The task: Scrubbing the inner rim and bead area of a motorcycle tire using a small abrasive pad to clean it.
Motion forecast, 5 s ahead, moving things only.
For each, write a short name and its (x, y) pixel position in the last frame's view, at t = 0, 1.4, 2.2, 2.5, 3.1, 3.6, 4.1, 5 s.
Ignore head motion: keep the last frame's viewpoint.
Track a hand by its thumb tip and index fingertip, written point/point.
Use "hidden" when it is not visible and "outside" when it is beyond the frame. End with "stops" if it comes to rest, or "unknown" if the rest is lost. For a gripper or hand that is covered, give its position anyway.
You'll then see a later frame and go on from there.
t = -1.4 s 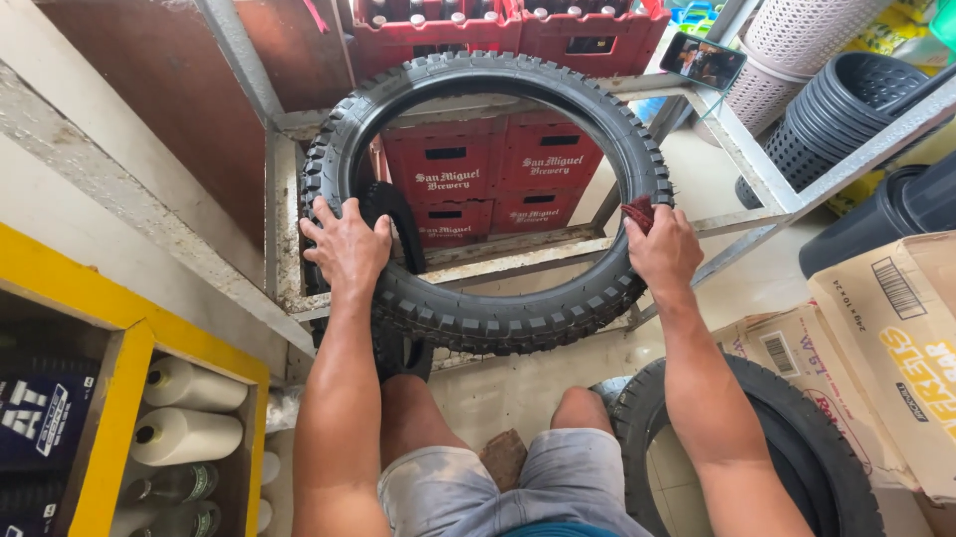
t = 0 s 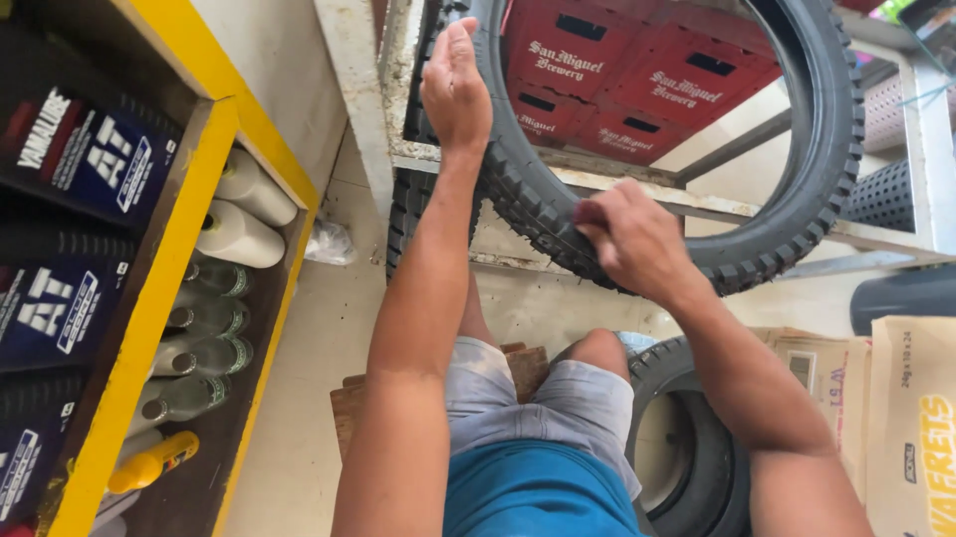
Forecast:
dark red abrasive pad: (590, 215) (478, 75) outside outside (854, 112) (801, 240) (635, 400) (749, 294)
left hand: (455, 36)/(473, 20) (441, 37)/(443, 12) (533, 59)/(511, 40) (534, 60)/(510, 43) (544, 64)/(523, 58) (537, 79)/(517, 71) (657, 389)/(650, 348) (726, 282)/(727, 253)
right hand: (584, 226)/(586, 213) (473, 77)/(460, 70) outside outside (879, 94)/(886, 108) (815, 247)/(812, 262) (640, 359)/(623, 361) (779, 297)/(799, 285)

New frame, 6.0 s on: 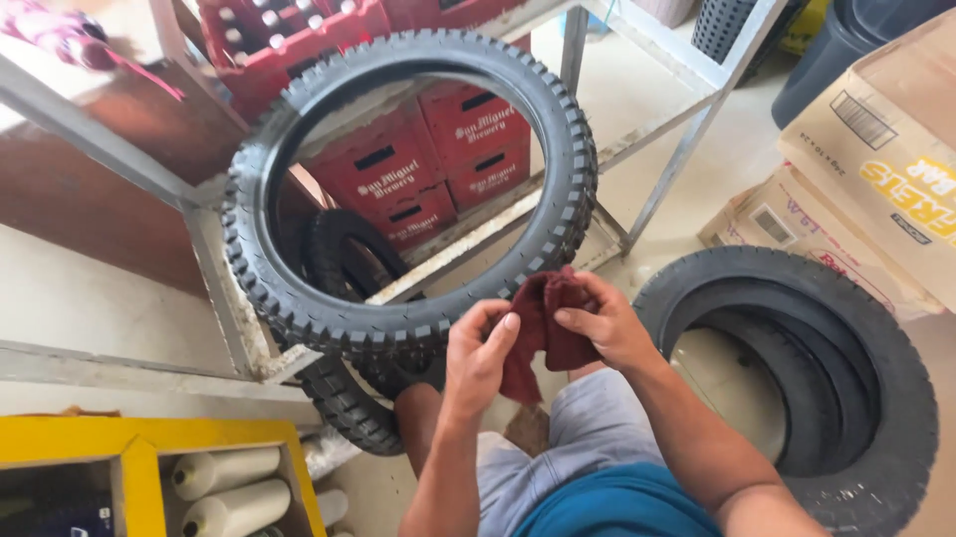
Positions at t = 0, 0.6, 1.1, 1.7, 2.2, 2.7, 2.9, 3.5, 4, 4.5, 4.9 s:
dark red abrasive pad: (547, 325) (526, 354) (562, 428) (528, 413) (517, 394) (533, 421) (534, 425) (565, 273) (519, 249) (517, 236) (515, 234)
left hand: (516, 318)/(519, 309) (492, 373)/(505, 345) (544, 433)/(542, 394) (465, 402)/(462, 384) (509, 417)/(511, 402) (508, 421)/(510, 406) (507, 413)/(502, 403) (375, 289)/(362, 285) (384, 288)/(369, 288) stops
right hand: (549, 318)/(552, 290) (529, 397)/(523, 373) (574, 444)/(533, 381) (552, 404)/(532, 400) (521, 425)/(522, 419) (528, 426)/(514, 390) (521, 425)/(507, 394) (553, 267)/(562, 250) (508, 243)/(511, 227) (508, 244)/(510, 225) (504, 239)/(516, 221)

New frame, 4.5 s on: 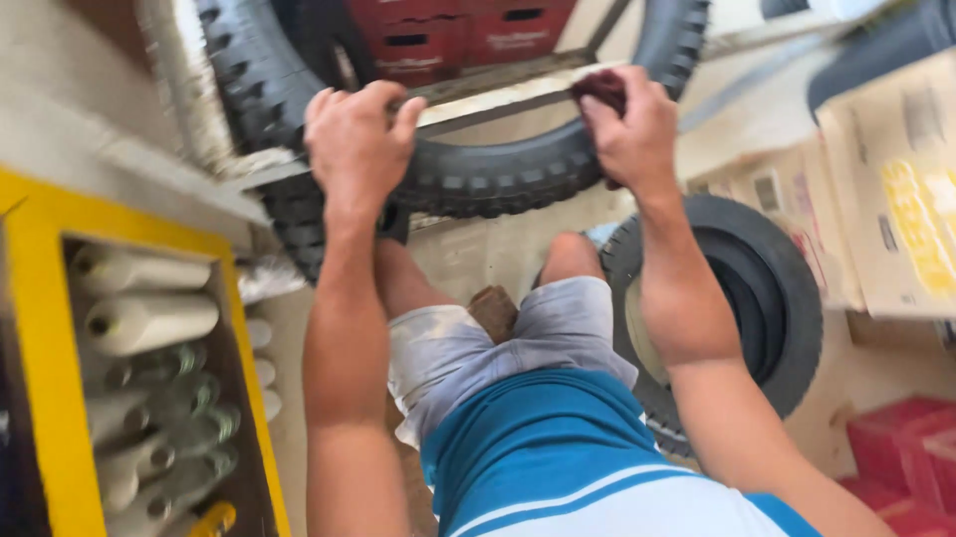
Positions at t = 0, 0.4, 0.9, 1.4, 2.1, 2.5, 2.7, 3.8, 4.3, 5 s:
dark red abrasive pad: (600, 92) (594, 91) (598, 100) (589, 109) (593, 105) (600, 107) (599, 104) (622, 139) (520, 170) (423, 178)
left hand: (419, 101)/(402, 98) (416, 102)/(398, 100) (416, 105)/(392, 115) (417, 94)/(397, 100) (384, 84)/(372, 90) (395, 83)/(382, 93) (393, 86)/(383, 97) unknown
right hand: (586, 99)/(597, 75) (581, 92)/(600, 74) (585, 93)/(597, 73) (585, 102)/(574, 95) (571, 112)/(591, 95) (582, 114)/(600, 78) (584, 111)/(603, 89) (578, 139)/(572, 135) (507, 179)/(513, 166) (433, 184)/(442, 169)

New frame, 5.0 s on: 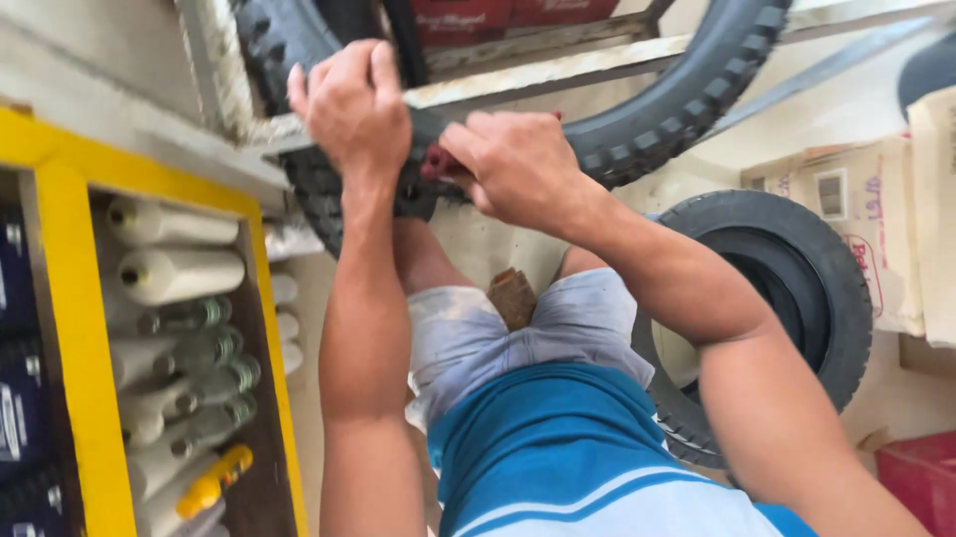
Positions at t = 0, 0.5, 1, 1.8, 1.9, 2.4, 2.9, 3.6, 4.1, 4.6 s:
dark red abrasive pad: (442, 164) (777, 41) (747, 55) (789, 92) (754, 86) (784, 88) (771, 82) (776, 60) (748, 76) (747, 94)
right hand: (452, 172)/(464, 156) (769, 40)/(780, 42) (734, 51)/(753, 38) (767, 79)/(770, 76) (742, 81)/(747, 78) (784, 70)/(788, 63) (760, 74)/(763, 72) (763, 58)/(765, 56) (726, 77)/(746, 70) (743, 82)/(748, 84)

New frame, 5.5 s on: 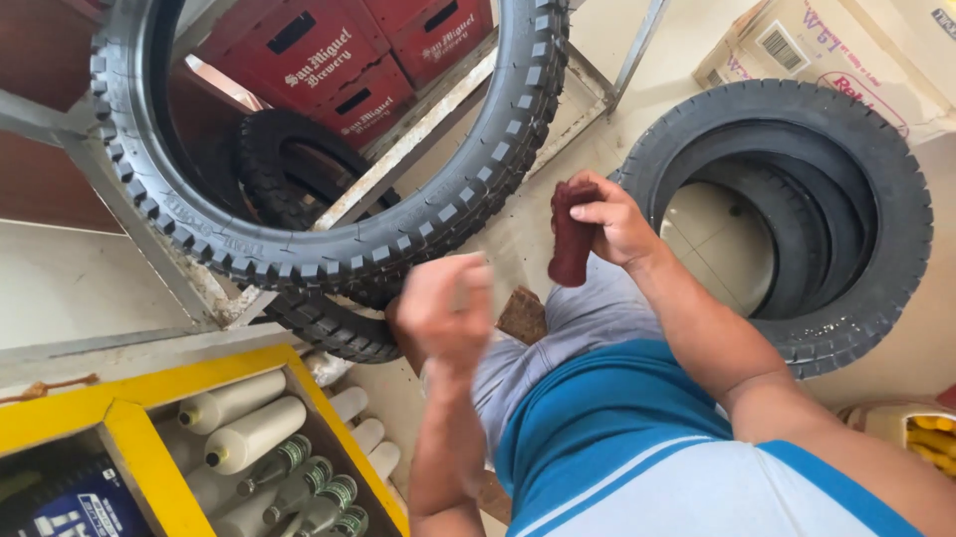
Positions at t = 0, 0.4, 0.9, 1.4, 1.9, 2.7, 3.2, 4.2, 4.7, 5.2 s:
dark red abrasive pad: (572, 228) (556, 246) (558, 278) (565, 265) (550, 330) (597, 374) (647, 291) (520, 88) (543, 77) (546, 116)
left hand: (471, 262)/(474, 253) (545, 267)/(542, 246) (552, 269)/(546, 250) (563, 263)/(542, 229) (538, 322)/(527, 292) (576, 334)/(588, 327) (312, 166)/(303, 149) (225, 174)/(152, 151) stops
right hand: (571, 220)/(564, 197) (556, 226)/(557, 205) (550, 255)/(538, 236) (558, 228)/(541, 242) (540, 278)/(519, 287) (599, 340)/(571, 335) (641, 249)/(622, 250) (523, 93)/(523, 81) (544, 91)/(549, 82) (550, 126)/(551, 118)

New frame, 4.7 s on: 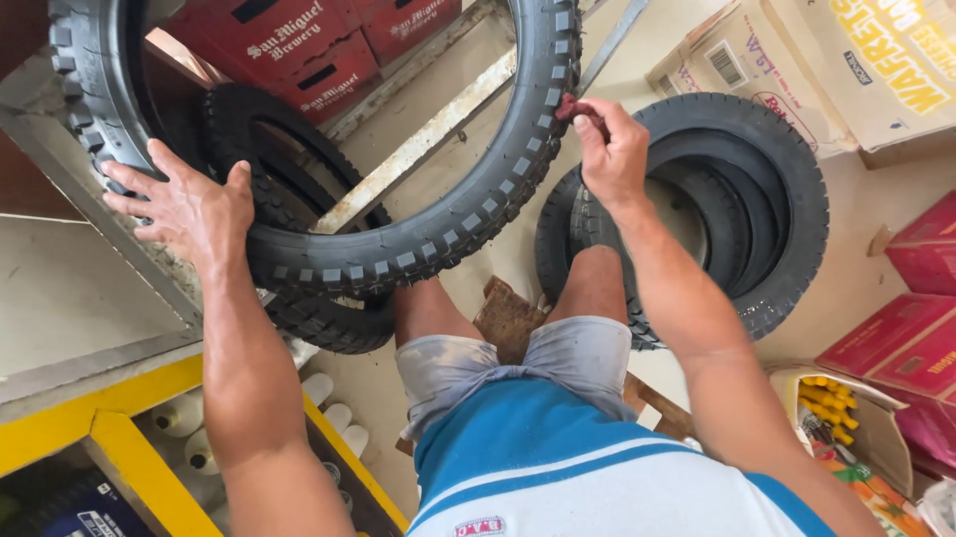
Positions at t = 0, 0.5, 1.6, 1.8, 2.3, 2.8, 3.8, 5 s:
dark red abrasive pad: (572, 109) (569, 141) (583, 160) (559, 158) (536, 156) (532, 156) (537, 164) (564, 164)
right hand: (575, 123)/(574, 112) (572, 150)/(572, 143) (583, 169)/(583, 160) (565, 171)/(566, 156) (537, 160)/(552, 167) (538, 160)/(551, 172) (544, 166)/(558, 176) (555, 165)/(566, 162)

